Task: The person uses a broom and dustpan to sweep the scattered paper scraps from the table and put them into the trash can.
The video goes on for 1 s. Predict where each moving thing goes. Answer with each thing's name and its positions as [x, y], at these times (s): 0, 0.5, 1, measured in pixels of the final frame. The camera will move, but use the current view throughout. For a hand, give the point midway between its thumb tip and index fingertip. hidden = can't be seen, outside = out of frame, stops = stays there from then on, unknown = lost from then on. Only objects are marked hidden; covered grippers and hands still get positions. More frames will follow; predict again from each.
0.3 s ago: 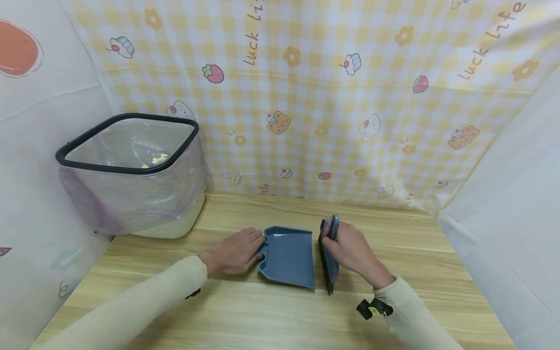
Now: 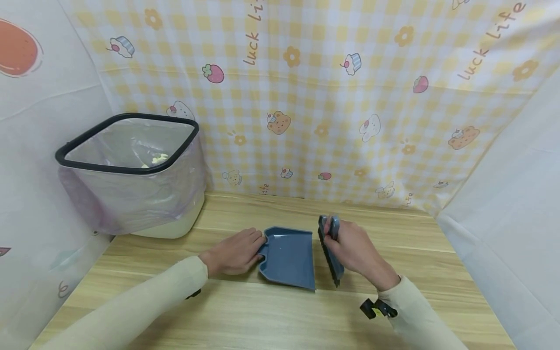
blue hand brush with black bristles: [331, 252] [301, 255] hidden
right hand: [322, 237] [299, 263] unknown

